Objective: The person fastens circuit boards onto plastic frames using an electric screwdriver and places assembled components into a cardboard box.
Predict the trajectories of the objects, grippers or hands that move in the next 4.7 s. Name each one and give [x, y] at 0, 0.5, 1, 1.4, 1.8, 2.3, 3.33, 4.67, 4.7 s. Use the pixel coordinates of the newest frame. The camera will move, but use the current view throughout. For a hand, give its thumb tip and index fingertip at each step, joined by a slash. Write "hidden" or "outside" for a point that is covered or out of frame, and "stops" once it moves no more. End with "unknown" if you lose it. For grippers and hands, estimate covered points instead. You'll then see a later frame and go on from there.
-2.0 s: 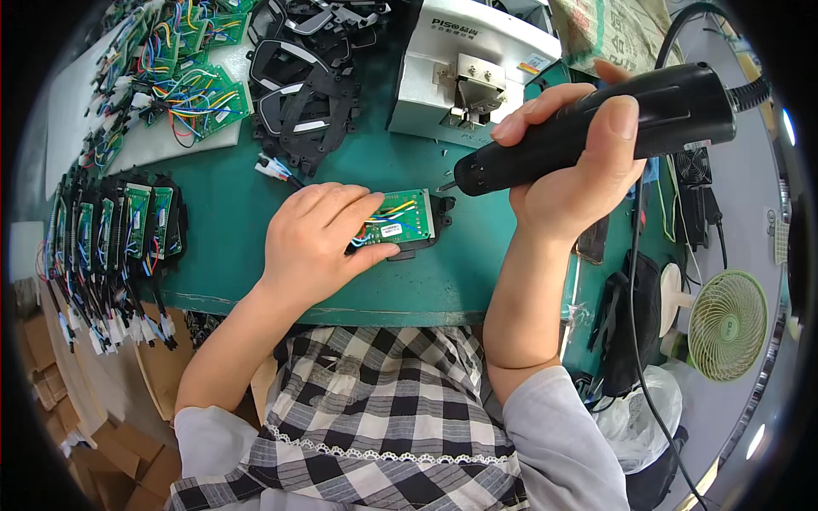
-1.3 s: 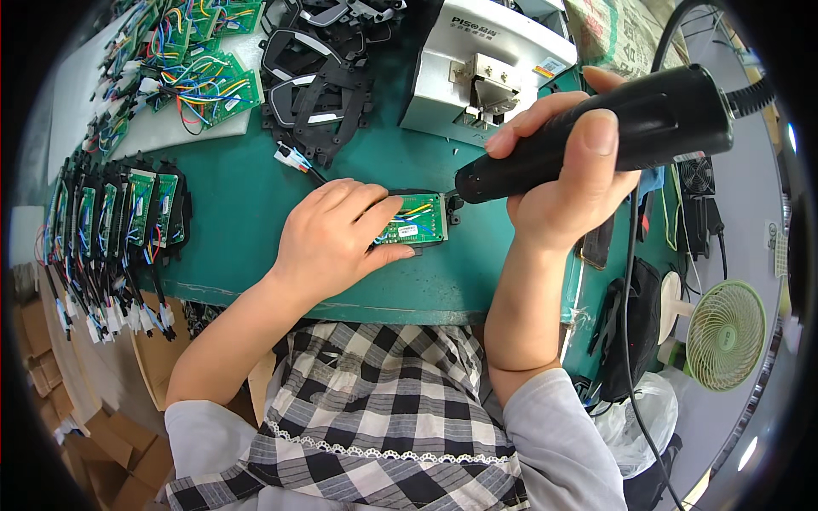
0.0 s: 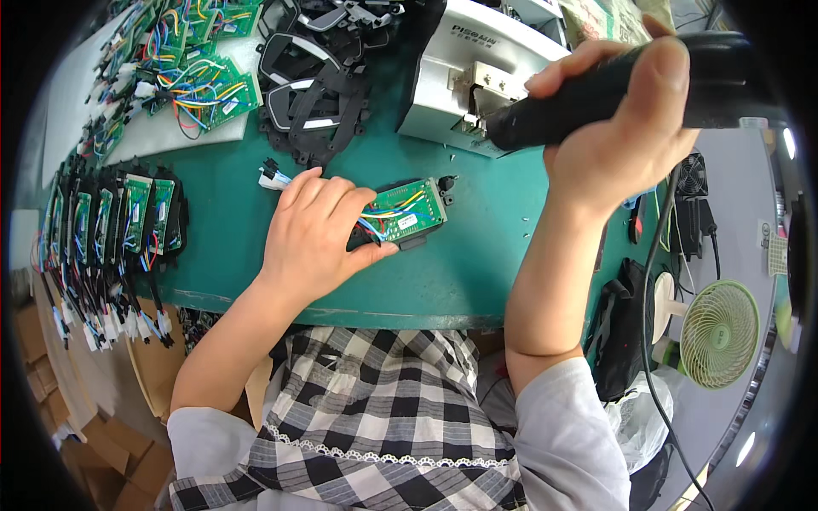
black electric screwdriver: [620, 92] [579, 157] [575, 169] [640, 96] [557, 97] [476, 78] [639, 96] [505, 151] [505, 151]
circuit board on black frame: [401, 212] [401, 209] [401, 210] [410, 221] [411, 220] [406, 229] [410, 222] [412, 246] [414, 243]
left hand: [382, 248]/[369, 198] [377, 246]/[366, 198] [376, 242]/[362, 198] [374, 251]/[374, 213] [372, 248]/[381, 212] [377, 246]/[380, 215] [381, 227]/[375, 210] [376, 215]/[376, 202] [378, 215]/[376, 202]
right hand: [673, 46]/[630, 16] [573, 151]/[565, 92] [537, 197]/[537, 102] [706, 60]/[671, 29] [565, 42]/[530, 18] [349, 117]/[384, 45] [701, 53]/[655, 21] [398, 218]/[421, 95] [405, 209]/[426, 91]

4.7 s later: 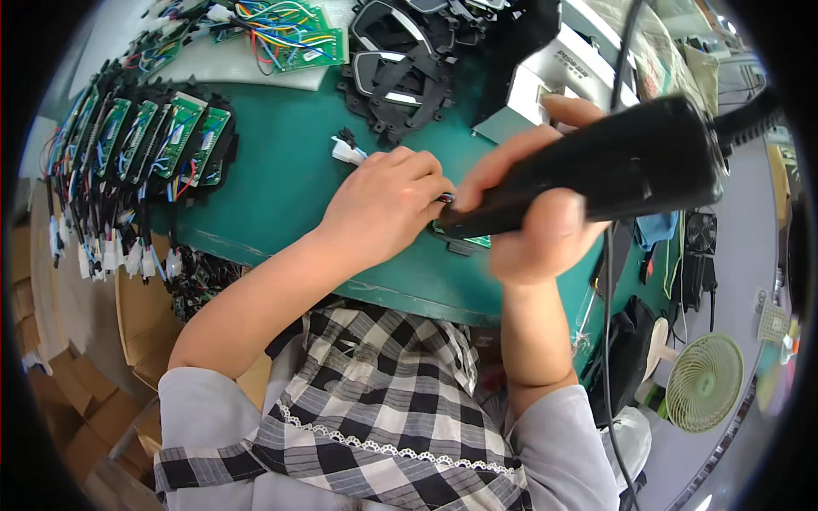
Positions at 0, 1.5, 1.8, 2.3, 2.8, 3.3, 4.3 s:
black electric screwdriver: [584, 172] [551, 221] stops
stack of framed circuit boards: [142, 151] [168, 143] [192, 132] [200, 120] [195, 124] [187, 118] [191, 94]
left hand: [435, 206]/[437, 192] [103, 86]/[104, 95] [131, 117]/[120, 103] [157, 131]/[133, 104] [146, 123]/[130, 114] [157, 126]/[139, 110] [135, 143]/[134, 116]
right hand: [562, 192]/[546, 101] [234, 230]/[223, 219] [218, 191]/[193, 228] [149, 182]/[150, 211] [155, 193]/[150, 199] [225, 129]/[160, 205] [153, 162]/[161, 165]

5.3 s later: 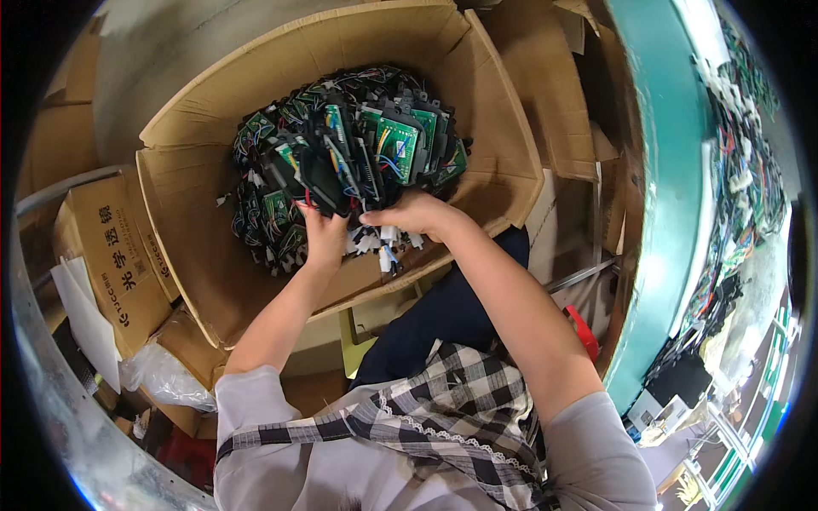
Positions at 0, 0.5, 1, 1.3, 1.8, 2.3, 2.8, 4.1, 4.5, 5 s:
stack of framed circuit boards: [358, 156] [372, 181] [371, 179] [363, 174] [352, 170] [356, 158] [336, 174] hidden hidden hidden
left hand: [347, 207]/[324, 182] [376, 211]/[353, 192] [375, 244]/[369, 218] [357, 228]/[352, 221] [348, 227]/[347, 220] [329, 165]/[308, 150] [429, 203]/[431, 195] [503, 177]/[514, 164] outside unknown
right hand: [360, 222]/[370, 211] [405, 221]/[433, 192] [421, 202]/[436, 181] [444, 300]/[448, 276] [460, 363]/[464, 342] [586, 444]/[600, 435] [608, 411]/[624, 399] [571, 301]/[594, 293] [573, 326]/[593, 321] [578, 414]/[587, 425]

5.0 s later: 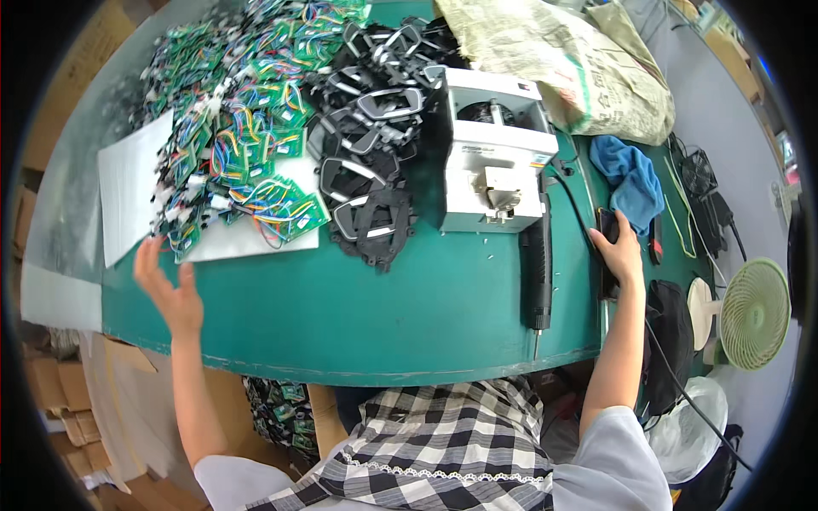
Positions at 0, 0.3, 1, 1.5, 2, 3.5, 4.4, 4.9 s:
black electric screwdriver: [537, 266] [537, 266] [537, 266] [537, 266] [537, 266] [557, 220] [559, 234] [558, 235]
black smartphone: [608, 249] [634, 262] hidden hidden hidden [640, 263] stops
blue cloth: [629, 179] [629, 179] [660, 154] [652, 171] stops
green circuit board with wires: hidden hidden hidden hidden hidden [288, 195] [303, 209] [310, 219]
bunch of wired circuit boards: hidden hidden hidden hidden hidden [188, 167] [188, 167] [204, 151]
left hand: [184, 264]/[154, 241] [321, 138]/[310, 108] [361, 103]/[350, 93] [354, 186]/[360, 133] [350, 199]/[339, 166] [407, 237]/[389, 198] [262, 243]/[263, 234] [218, 163]/[186, 151]
right hand: [596, 234]/[621, 211] [624, 246]/[645, 221] [658, 156]/[670, 168] [599, 87]/[610, 71] [558, 87]/[563, 60] [561, 211]/[572, 182] [569, 223]/[573, 194] [566, 225]/[568, 197]

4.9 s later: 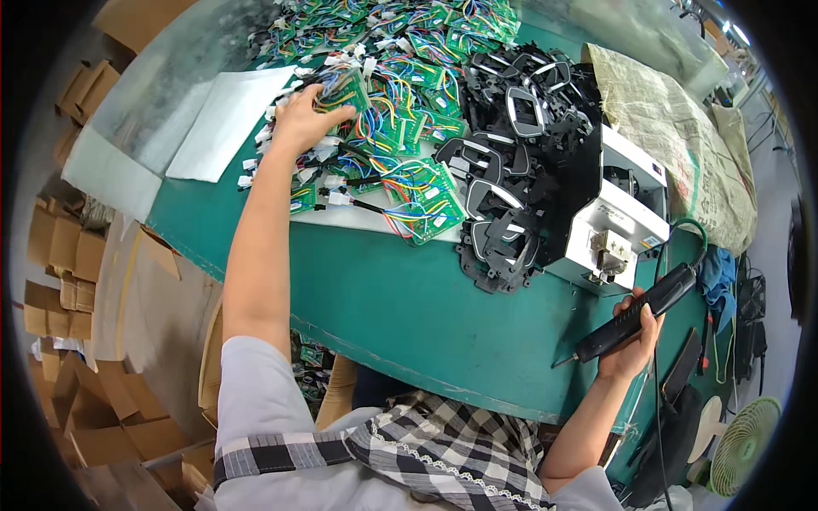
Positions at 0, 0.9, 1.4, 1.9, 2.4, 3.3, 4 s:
black electric screwdriver: [635, 314] [656, 322] [651, 321] [653, 326] [657, 328] [703, 284] [689, 282]
black plastic frame: hidden hidden [496, 147] [507, 120] [522, 338] stops
green circuit board with wires: [424, 204] [424, 204] [424, 204] [424, 204] [422, 198] [496, 311] [498, 313]
bunch of wired circuit boards: [339, 97] [347, 130] stops
left hand: [350, 114]/[317, 89] [476, 154]/[469, 135] [466, 126]/[451, 111] [484, 141]/[478, 131] [430, 248]/[418, 199] [482, 331]/[488, 297] [480, 334]/[482, 307]
right hand: [646, 308]/[654, 285] [678, 317]/[678, 281] [677, 317]/[675, 277] [676, 316]/[675, 279] [680, 327]/[682, 282] [725, 274]/[731, 240] [714, 289]/[707, 213]

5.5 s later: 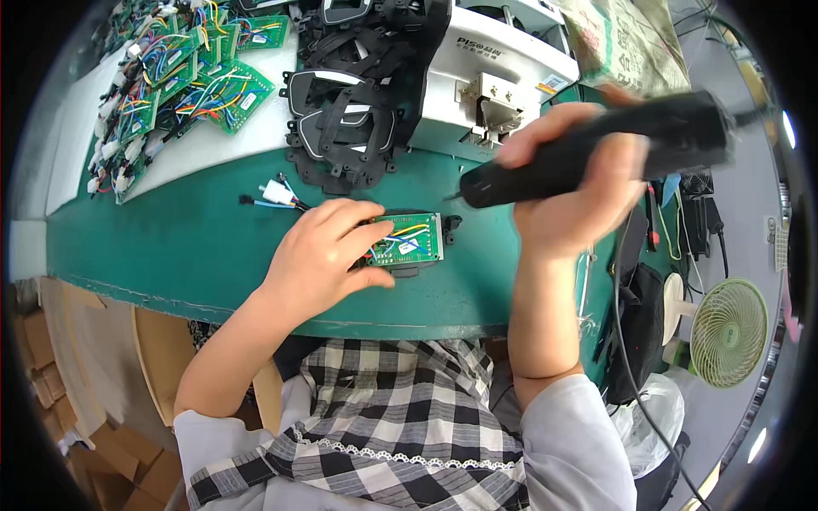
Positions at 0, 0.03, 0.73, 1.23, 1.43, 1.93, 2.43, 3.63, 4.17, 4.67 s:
black electric screwdriver: [594, 151] [620, 155] [603, 174] [571, 215] [573, 192] [634, 95] [523, 119] [629, 81] [479, 176] [426, 200]
black plastic frame: [406, 243] [410, 243] [409, 234] [405, 232] [406, 235] [410, 248] [412, 247] [407, 250] [411, 269] [408, 276]
green circuit board with wires: [404, 239] [408, 239] [409, 230] [404, 230] [405, 232] [411, 244] [410, 244] [407, 246] [409, 265] [408, 274]
left hand: [382, 274]/[386, 225] [381, 276]/[386, 225] [373, 271]/[384, 219] [372, 268]/[380, 219] [372, 269]/[381, 223] [377, 279]/[365, 227] [375, 272]/[379, 239] [373, 259]/[372, 237] [378, 239]/[375, 223] [378, 244]/[374, 231]
right hand: [649, 154]/[608, 86] [685, 151]/[639, 86] [653, 180]/[607, 92] [540, 254]/[546, 138] [580, 223]/[556, 118] [689, 55]/[652, 27] [495, 91]/[498, 33] [673, 43]/[636, 13] [437, 231]/[447, 85] [340, 276]/[377, 112]

